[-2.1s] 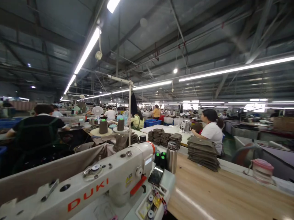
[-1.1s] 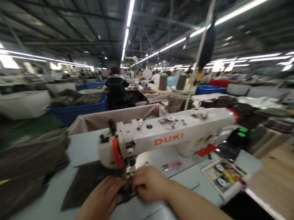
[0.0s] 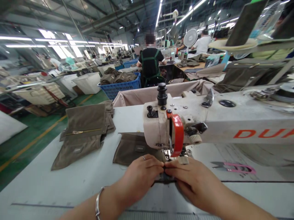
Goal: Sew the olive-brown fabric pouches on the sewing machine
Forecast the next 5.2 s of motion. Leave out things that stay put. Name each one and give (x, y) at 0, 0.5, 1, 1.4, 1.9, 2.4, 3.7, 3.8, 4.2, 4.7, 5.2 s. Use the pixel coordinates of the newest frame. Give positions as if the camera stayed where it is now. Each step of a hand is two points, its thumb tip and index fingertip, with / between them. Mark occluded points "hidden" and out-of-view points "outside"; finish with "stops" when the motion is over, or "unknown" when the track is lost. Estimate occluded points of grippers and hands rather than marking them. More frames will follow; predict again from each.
olive-brown zippered fabric pouch: (139, 152) (140, 137) (131, 156) (137, 174) (145, 191) (153, 192) (150, 190) stops
left hand: (160, 171)/(168, 172) (157, 153)/(162, 155) (159, 160)/(164, 160) (167, 176)/(173, 166) (151, 168)/(161, 157) (161, 169)/(168, 157) outside outside outside outside outside
right hand: (178, 179)/(163, 173) (175, 173)/(164, 166) (176, 171)/(165, 165) (177, 175)/(166, 172) (177, 176)/(166, 174) (177, 176)/(164, 169) outside outside outside outside outside

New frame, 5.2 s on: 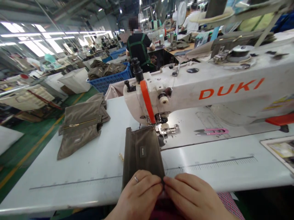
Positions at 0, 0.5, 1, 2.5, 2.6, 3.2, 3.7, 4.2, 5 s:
olive-brown zippered fabric pouch: (143, 156) (140, 143) (139, 132) (135, 120) (129, 138) (133, 150) (134, 153) (134, 151) (135, 138)
left hand: (160, 191)/(167, 192) (155, 168)/(162, 171) (152, 148)/(158, 149) (148, 139)/(149, 133) (152, 158)/(150, 143) (151, 164)/(157, 157) (157, 165)/(162, 155) (154, 163)/(160, 155) (155, 148)/(160, 142)
right hand: (176, 193)/(166, 189) (169, 169)/(160, 166) (162, 150)/(155, 150) (163, 143)/(156, 142) (164, 144)/(156, 143) (166, 149)/(155, 147) (167, 143)/(159, 144) (167, 149)/(159, 149) (167, 143)/(157, 137)

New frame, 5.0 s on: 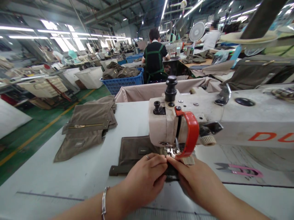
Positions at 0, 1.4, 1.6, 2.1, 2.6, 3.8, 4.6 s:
olive-brown zippered fabric pouch: (142, 155) (140, 142) (140, 141) (140, 141) (140, 140) hidden hidden
olive-brown zippered fabric pouch: (84, 129) (84, 129) (84, 129) (84, 129) (84, 129) (84, 129) (99, 160)
left hand: (165, 175)/(173, 169) (164, 156)/(168, 157) (163, 154)/(167, 156) stops

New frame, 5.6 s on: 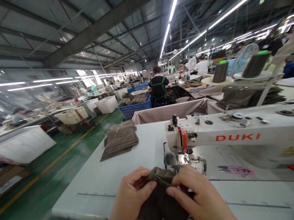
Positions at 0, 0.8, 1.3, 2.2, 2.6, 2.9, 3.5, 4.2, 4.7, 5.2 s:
olive-brown zippered fabric pouch: (162, 196) (161, 202) (148, 197) (160, 166) (159, 166) (160, 165) (161, 164) (161, 160) (162, 156) (162, 157)
left hand: (157, 182)/(158, 178) (157, 186)/(156, 184) (161, 172)/(161, 172) (175, 165)/(182, 160) (175, 165)/(181, 161) (176, 170)/(180, 161) (176, 173)/(182, 168) (179, 173)/(185, 169) (178, 170)/(182, 168) (178, 169)/(182, 168)
right hand: (171, 188)/(173, 192) (177, 199)/(185, 202) (174, 202)/(159, 199) (184, 179)/(177, 175) (185, 179)/(177, 175) (188, 181)/(178, 177) (189, 173)/(185, 172) (188, 182)/(181, 181) (192, 177)/(184, 175) (189, 174)/(185, 173)

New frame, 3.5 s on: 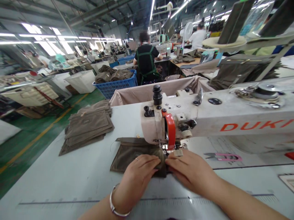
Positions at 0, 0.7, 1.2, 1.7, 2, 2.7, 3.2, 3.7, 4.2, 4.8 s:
olive-brown zippered fabric pouch: (138, 157) (138, 152) (140, 147) (140, 147) (139, 147) (137, 147) (138, 146) (138, 144) stops
left hand: (155, 169)/(164, 162) (159, 166)/(167, 160) (159, 164)/(164, 161) (158, 162)/(164, 160) (157, 156)/(161, 154) (157, 156)/(160, 152) (161, 160)/(164, 159) stops
right hand: (171, 166)/(167, 165) (169, 178)/(161, 176) (174, 172)/(166, 169) (172, 167)/(167, 166) (168, 160)/(164, 157) (165, 159)/(162, 159) (170, 167)/(164, 166) (170, 167)/(162, 161) (171, 165)/(163, 162) (171, 164)/(164, 161)

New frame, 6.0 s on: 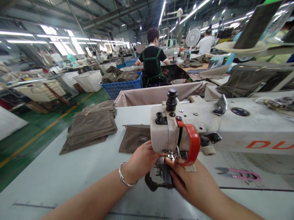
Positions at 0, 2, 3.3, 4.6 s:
olive-brown zippered fabric pouch: (143, 139) hidden (155, 188) (152, 184)
right hand: (175, 170)/(166, 161) (170, 170)/(169, 170) outside/(171, 215) outside

